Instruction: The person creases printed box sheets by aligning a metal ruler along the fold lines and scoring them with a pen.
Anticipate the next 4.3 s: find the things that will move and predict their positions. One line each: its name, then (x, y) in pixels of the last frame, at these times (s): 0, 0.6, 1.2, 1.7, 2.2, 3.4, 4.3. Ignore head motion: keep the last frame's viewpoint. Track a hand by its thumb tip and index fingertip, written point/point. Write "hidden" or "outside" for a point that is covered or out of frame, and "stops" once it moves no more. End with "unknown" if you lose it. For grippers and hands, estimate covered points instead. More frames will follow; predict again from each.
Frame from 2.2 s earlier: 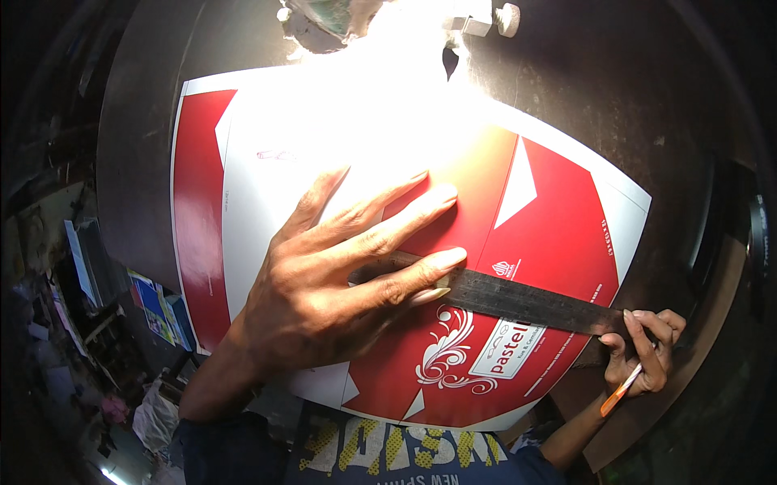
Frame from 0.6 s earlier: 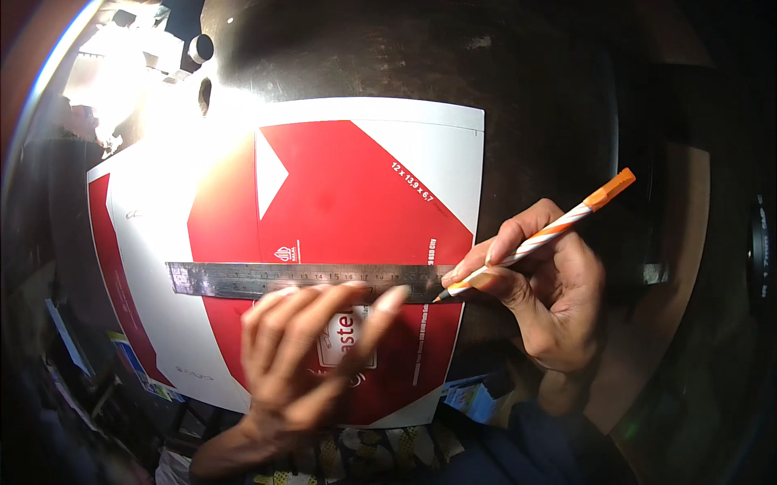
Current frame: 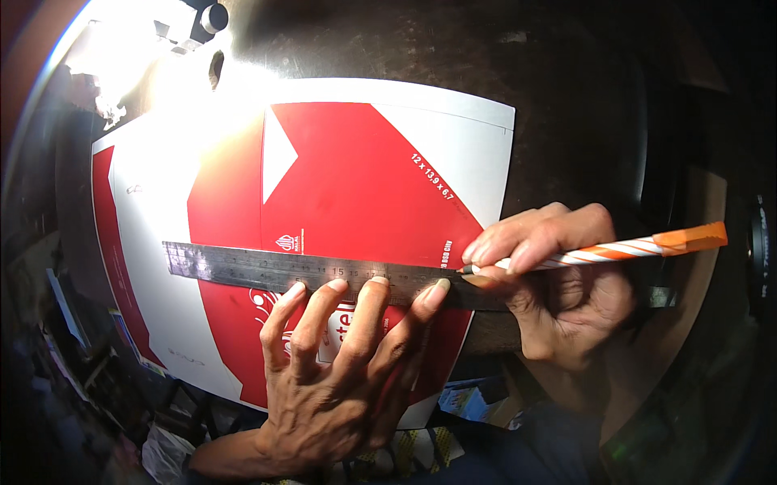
red and white printed box sheet: (231, 255) (231, 255) (231, 255) (231, 255) (231, 255) (198, 175) (197, 238)
steel ruler with markings: (425, 286) (425, 288) (425, 287) (422, 285) (439, 287) (397, 325) (373, 347)
orange and white striped pen: (597, 253) (599, 267) (602, 267) (598, 266) (633, 273) (640, 362) (570, 441)
left hand: (404, 363)/(421, 297) (407, 365)/(427, 301) (405, 366)/(427, 302) (405, 365)/(426, 300) (413, 376)/(429, 302) (254, 329)/(254, 299) (253, 353)/(255, 315)
right hand: (475, 275)/(517, 255) (479, 276)/(525, 263) (471, 283)/(520, 264) (470, 278)/(517, 261) (529, 297)/(558, 288) (574, 320)/(614, 309) (533, 355)/(568, 330)

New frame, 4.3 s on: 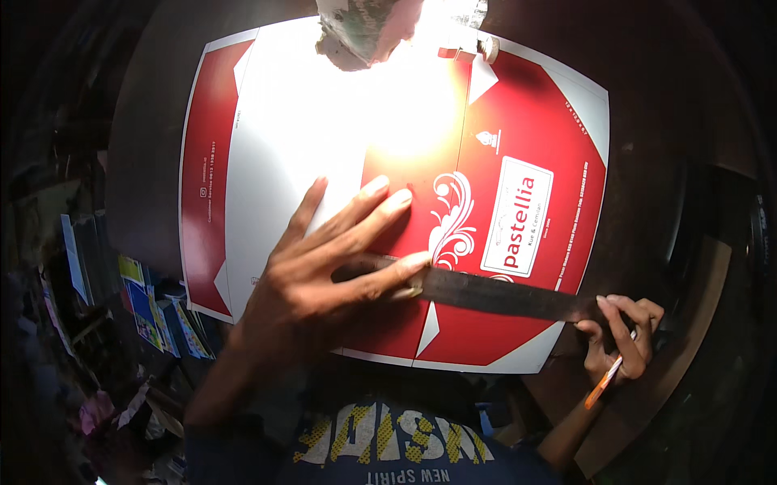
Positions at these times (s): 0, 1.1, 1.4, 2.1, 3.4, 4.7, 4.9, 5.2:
steel ruler with markings: (492, 295) (489, 293) (493, 295) (493, 297) (518, 292) (508, 296) stops
orange and white striped pen: (606, 380) (612, 373) (614, 375) (615, 375) (581, 295) (644, 268) stops
left hand: (392, 296)/(416, 259) (401, 299)/(414, 257) (404, 301)/(418, 258) (399, 303)/(416, 259) (388, 295)/(402, 273) (488, 366)/(526, 305) stops
right hand: (579, 318)/(602, 298) (590, 313)/(609, 290) (596, 312)/(612, 291) (604, 308)/(613, 291) (568, 298)/(579, 286) (573, 279)/(601, 266) stops

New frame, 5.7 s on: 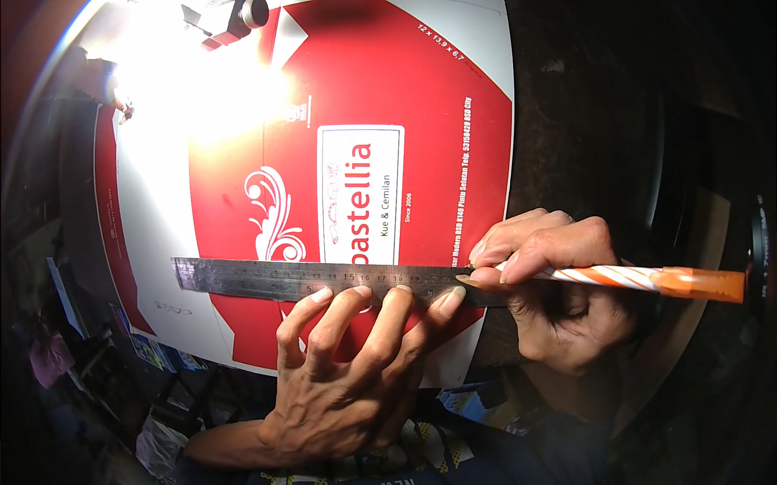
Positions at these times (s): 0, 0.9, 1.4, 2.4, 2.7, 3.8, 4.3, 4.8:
red and white printed box sheet: (225, 190) (242, 172) (323, 146) (357, 73) (371, 46) stops
steel ruler with markings: (435, 286) (435, 272) (568, 128) hidden hidden hidden hidden hidden
orange and white striped pen: (613, 276) (602, 317) (687, 216) (671, 368) (631, 344) (526, 360) (526, 371) (537, 373)
plain black straightedge strip: hidden hidden hidden (481, 163) (420, 154) (333, 251) (322, 255) (316, 249)
left hand: (405, 376)/(436, 304) (288, 306)/(150, 254) (210, 252)/(175, 120) (355, 260)/(178, 147) (311, 255)/(140, 199) (368, 270)/(223, 215) (362, 270)/(206, 221) (372, 279)/(213, 224)
right hand: (477, 274)/(513, 271) (585, 314)/(618, 304) (667, 204)/(684, 200) (613, 336)/(633, 291) (587, 300)/(600, 261) (486, 317)/(505, 280) (488, 318)/(502, 293) (498, 316)/(511, 293)

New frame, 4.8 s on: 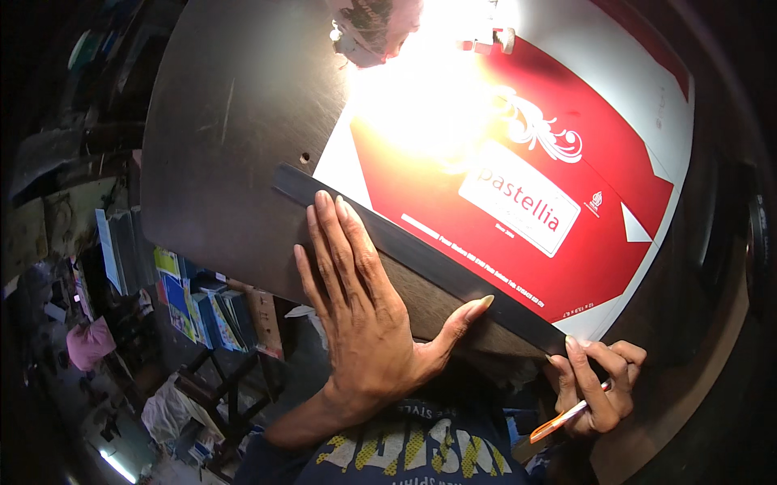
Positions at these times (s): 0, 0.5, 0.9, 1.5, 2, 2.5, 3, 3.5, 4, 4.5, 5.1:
plain black straightedge strip: (427, 262) (426, 261) (431, 272) (436, 275) (429, 272) (427, 260) (426, 262) (432, 276) (436, 277) (442, 279) (434, 274)

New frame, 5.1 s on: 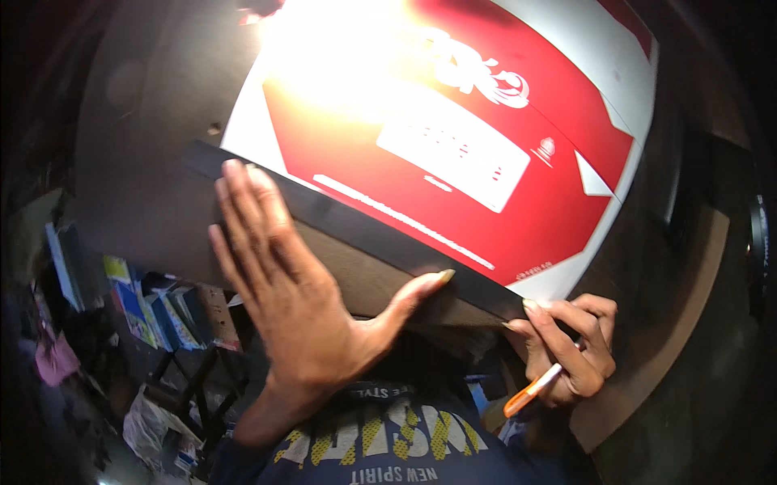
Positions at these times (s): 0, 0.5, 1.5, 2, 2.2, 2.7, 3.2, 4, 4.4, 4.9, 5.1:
orange and white striped pen: (540, 383) (552, 377) (548, 376) (547, 376) (555, 378) (542, 217) (525, 192) (599, 274) (589, 277) (583, 224) (402, 115)
plain black straightedge strip: (376, 239) (400, 218) (390, 245) (388, 243) (394, 232) (362, 215) (368, 211) (400, 239) (406, 237) (393, 229) (393, 217)
left hand: (415, 275)/(260, 170) (455, 278)/(289, 172) unknown
right hand: (509, 328)/(531, 307) (529, 326)/(551, 303) (512, 337)/(539, 307) (515, 334)/(537, 309) (532, 342)/(552, 311) (454, 235)/(478, 219) (426, 214)/(454, 187) (519, 283)/(553, 262) (507, 279)/(542, 263) (489, 202)/(486, 160) (331, 142)/(309, 121)

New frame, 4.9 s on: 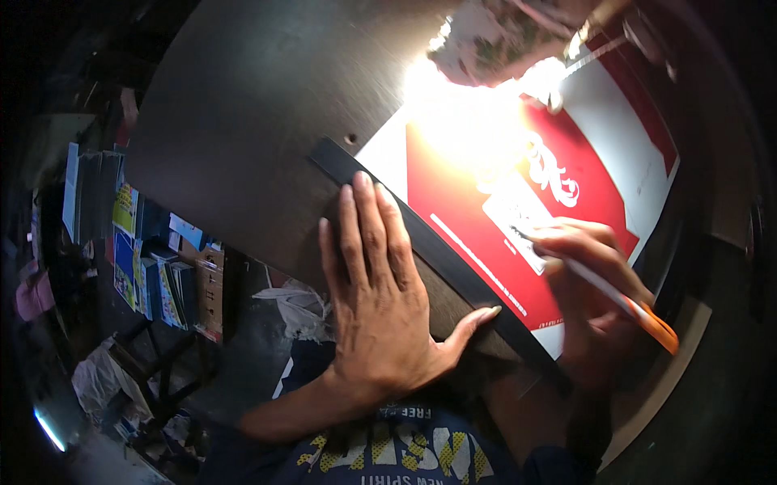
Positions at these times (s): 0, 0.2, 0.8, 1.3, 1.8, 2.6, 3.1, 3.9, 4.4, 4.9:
red and white printed box sheet: (552, 158) (552, 158) (552, 158) (552, 158) (552, 158) (577, 172) (481, 144) (425, 280) (411, 259) (405, 257)
steel ruler with markings: hidden hidden hidden hidden hidden (605, 294) (605, 294) (526, 293) (534, 316) (521, 323)
orange and white striped pen: (601, 287) (498, 187) (460, 160) (591, 349) (621, 398) (622, 439) (631, 351) (640, 386) (634, 374) (634, 384)
plain black straightedge strip: (452, 269) (455, 260) (451, 255) (456, 274) (458, 296) (673, 321) (645, 303) hidden hidden hidden
left hand: (485, 313)/(383, 194) (489, 309)/(391, 196) (494, 306)/(398, 197) (468, 301)/(388, 189) (443, 304)/(374, 194) (401, 137)/(409, 70) (411, 301)/(371, 213) (385, 253)/(378, 157) (434, 279)/(464, 250) (430, 286)/(454, 263)
right hand: (545, 264)/(548, 235) (435, 186)/(422, 163) (405, 161)/(388, 146) (544, 333)/(542, 321) (596, 374)/(591, 351) (626, 421)/(634, 413) (619, 341)/(640, 338) (628, 367)/(634, 378) (613, 355)/(632, 358) (612, 361)/(624, 369)

